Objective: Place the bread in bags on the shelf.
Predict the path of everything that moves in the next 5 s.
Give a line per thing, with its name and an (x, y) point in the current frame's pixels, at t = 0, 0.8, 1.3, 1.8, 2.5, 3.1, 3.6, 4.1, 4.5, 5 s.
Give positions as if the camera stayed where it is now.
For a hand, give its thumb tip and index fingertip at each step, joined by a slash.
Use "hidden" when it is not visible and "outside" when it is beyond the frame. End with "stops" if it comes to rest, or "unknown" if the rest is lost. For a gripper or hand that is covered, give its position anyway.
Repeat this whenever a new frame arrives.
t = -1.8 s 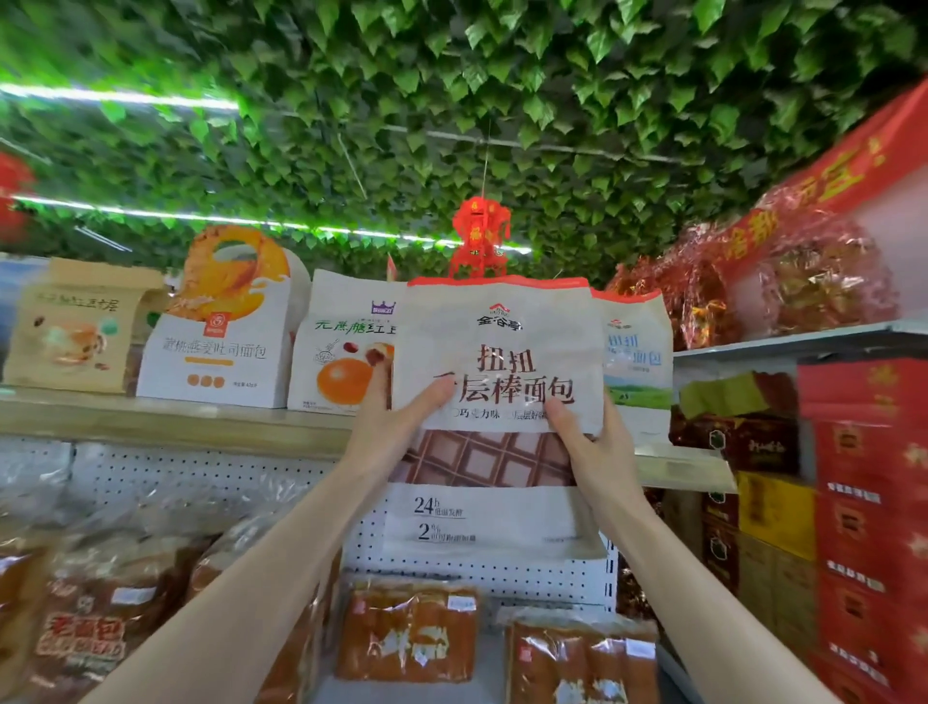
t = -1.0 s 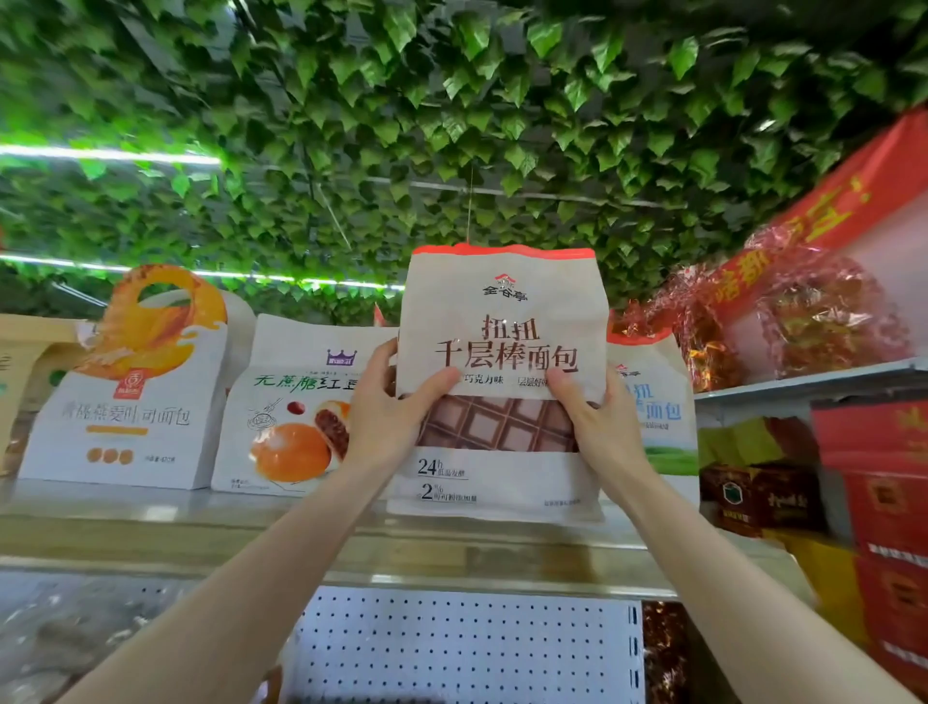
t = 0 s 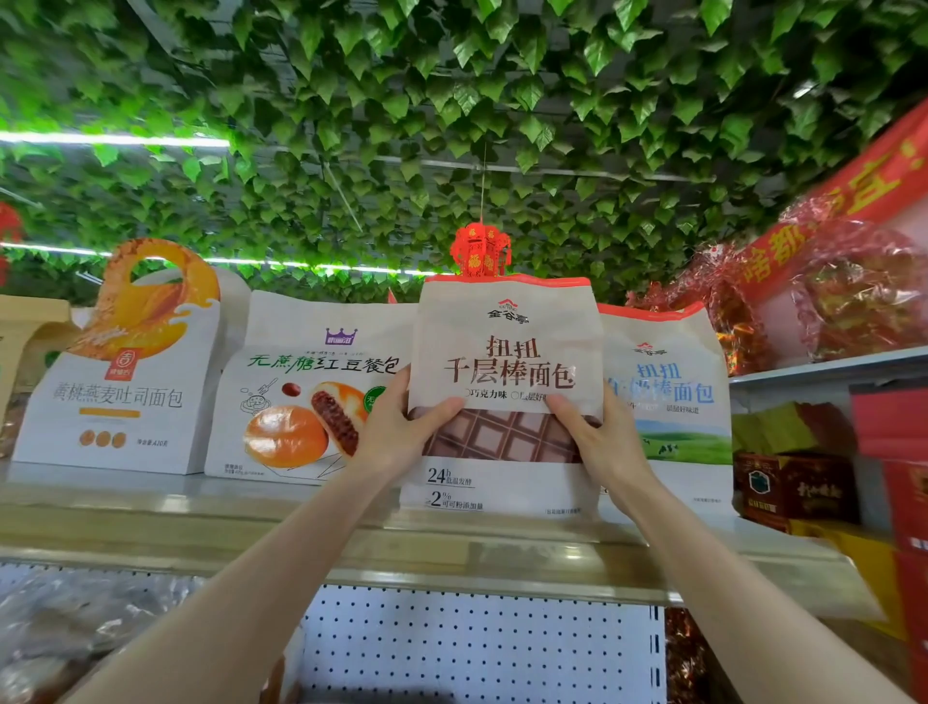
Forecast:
white chocolate bread bag with red top: (503, 395) (502, 399) (501, 405) (499, 409) (499, 409) (496, 403) (476, 416) (476, 416) (476, 416) hidden
left hand: (462, 400)/(439, 368) (442, 441)/(406, 343) (446, 445)/(415, 350) (446, 445)/(424, 363) (443, 449)/(427, 368) (438, 437)/(415, 366) (444, 458)/(429, 409) (254, 699)/(248, 582) unknown
right hand: (547, 391)/(557, 372) (561, 442)/(588, 364) (552, 444)/(580, 369) (549, 442)/(574, 372) (547, 444)/(566, 379) (548, 449)/(575, 384) (555, 455)/(583, 412) (428, 666)/(467, 563) outside unknown

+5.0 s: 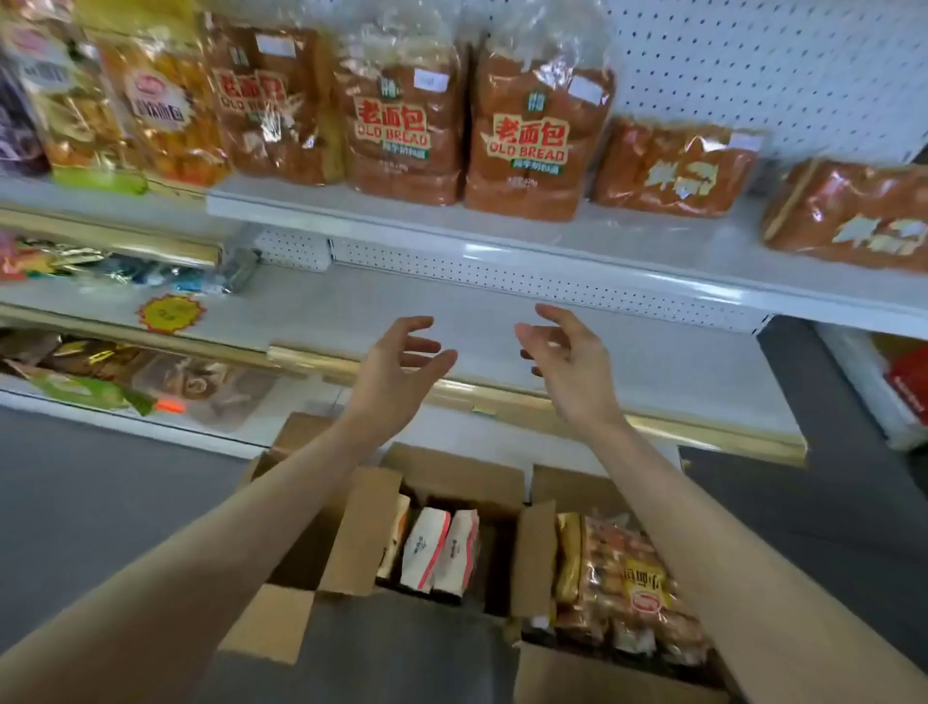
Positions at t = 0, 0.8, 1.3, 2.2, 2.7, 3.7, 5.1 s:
white chocolate bread bag with red top: (457, 552) (457, 552) (457, 552) (459, 547) (468, 534) (472, 417) outside
left hand: (453, 346)/(435, 316) (411, 484)/(402, 473) (421, 526)/(414, 519) (426, 536)/(421, 532) (431, 525)/(425, 520) (463, 378)/(473, 359) outside
right hand: (518, 321)/(530, 304) (461, 484)/(471, 480) (462, 528)/(475, 529) (467, 544)/(466, 549) (482, 529)/(477, 533) (499, 371)/(497, 379) outside

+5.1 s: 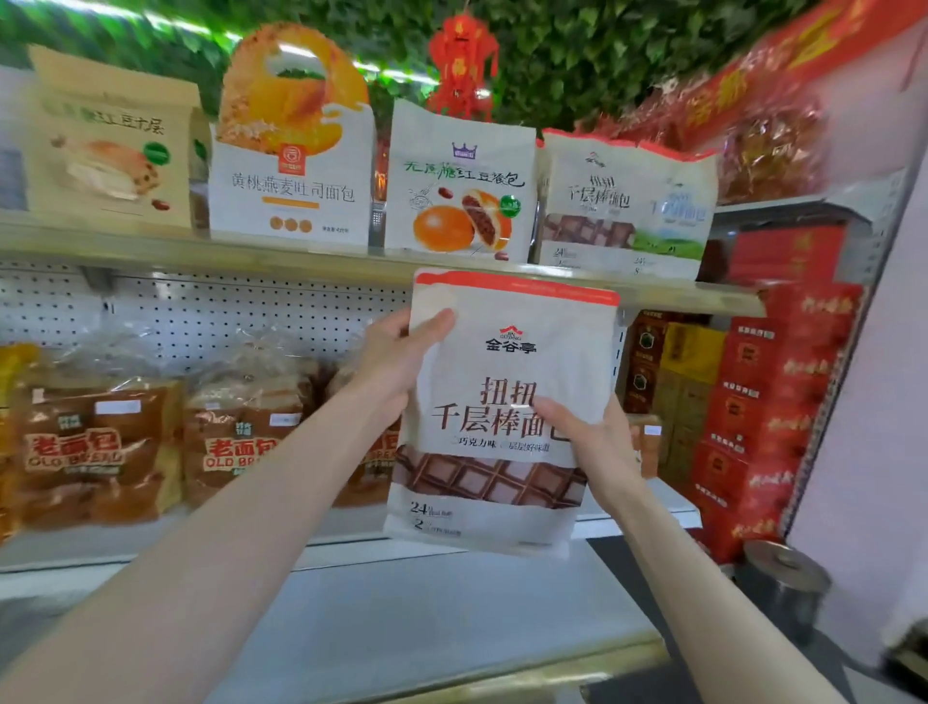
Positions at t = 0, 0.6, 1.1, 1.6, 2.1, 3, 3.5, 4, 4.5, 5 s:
white chocolate bread bag with red top: (503, 411) (749, 336) (727, 244) (712, 196) (693, 170) (641, 200) (637, 201) (641, 200) (638, 203) (633, 204)
left hand: (453, 314)/(450, 314) (724, 329)/(646, 288) (696, 223)/(649, 192) (691, 164)/(635, 148) (667, 144)/(663, 137) (608, 182)/(611, 178) (595, 226)/(584, 200) (595, 232)/(585, 167) (595, 219)/(586, 163) (591, 222)/(581, 168)
right hand: (527, 398)/(560, 366) (773, 313)/(790, 286) (756, 214)/(765, 195) (735, 187)/(738, 177) (710, 161)/(718, 150) (655, 191)/(659, 183) (650, 227)/(663, 194) stops

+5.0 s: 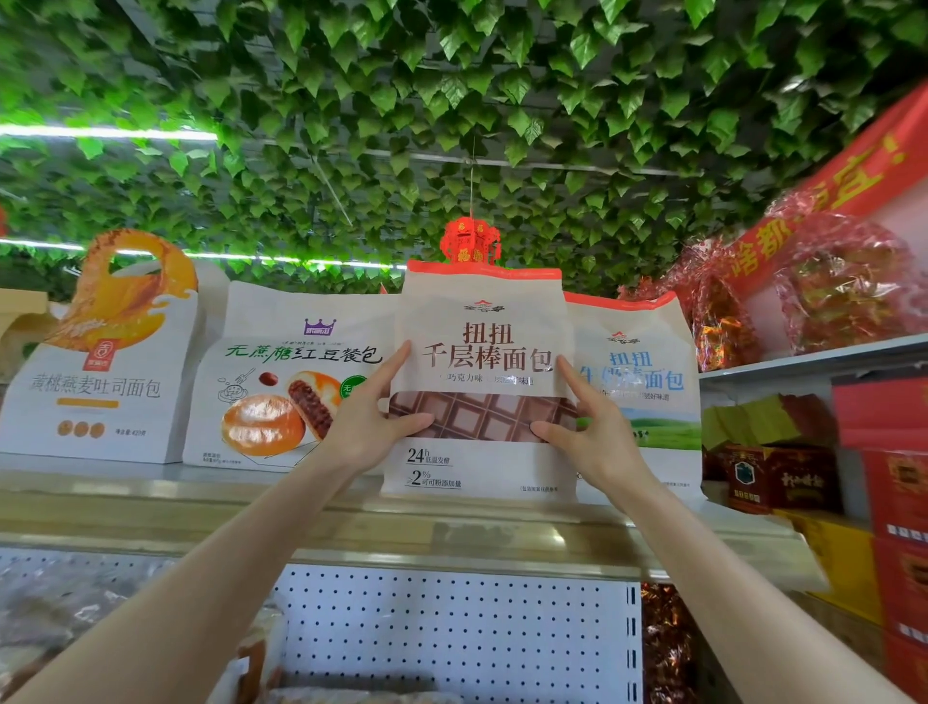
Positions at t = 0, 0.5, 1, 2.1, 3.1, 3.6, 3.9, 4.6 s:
white chocolate bread bag with red top: (480, 380) (478, 383) (476, 386) (448, 380) (448, 380) hidden hidden hidden
left hand: (431, 410)/(407, 335) (430, 410)/(408, 338) (429, 413)/(408, 341) (416, 415)/(386, 367) unknown
right hand: (537, 420)/(562, 351) (530, 420)/(554, 352) (528, 422)/(551, 356) (535, 429)/(570, 378) unknown

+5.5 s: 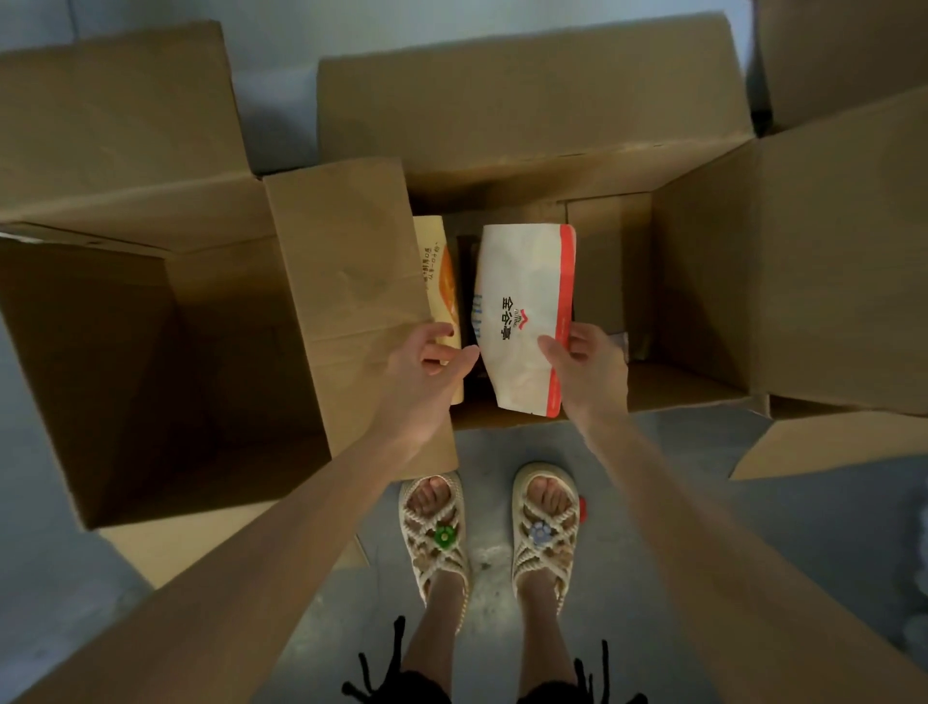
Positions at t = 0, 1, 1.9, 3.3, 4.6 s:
white milk bread bag with blue text and green pasture: (523, 318) (723, 327) hidden hidden hidden
left hand: (474, 342)/(456, 324) (554, 345)/(503, 293) unknown
right hand: (541, 329)/(554, 325) (823, 293)/(832, 340) unknown

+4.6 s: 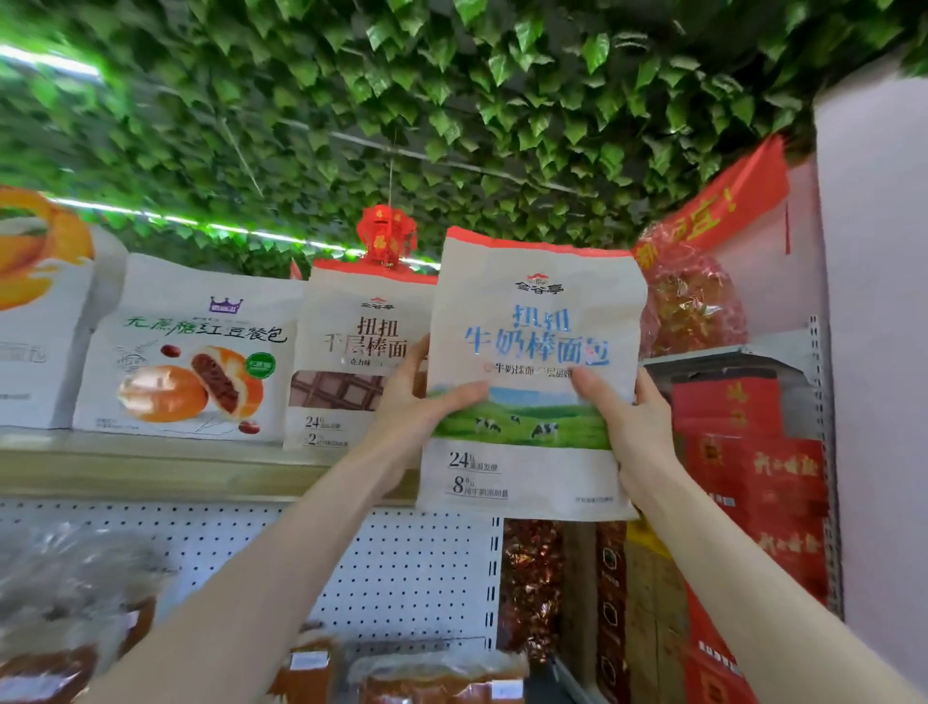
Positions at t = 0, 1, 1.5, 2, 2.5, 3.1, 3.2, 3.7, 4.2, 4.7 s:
white milk bread bag with blue text and green pasture: (534, 375) (533, 369) (523, 375) (524, 379) (520, 380) (513, 380) (512, 380) (509, 381) (511, 380) (517, 379)
left hand: (500, 388)/(451, 337) (493, 396)/(486, 365) (481, 406)/(474, 372) (478, 412)/(464, 356) (470, 412)/(463, 352) (467, 406)/(458, 351) (465, 406)/(457, 352) (467, 403)/(457, 352) (465, 403)/(455, 352) (469, 412)/(451, 365)
right hand: (573, 372)/(589, 350) (561, 366)/(570, 351) (551, 377)/(558, 363) (551, 402)/(572, 361) (554, 416)/(570, 360) (544, 416)/(561, 363) (543, 416)/(560, 362) (540, 417)/(556, 363) (543, 420)/(559, 370) (547, 415)/(569, 369)

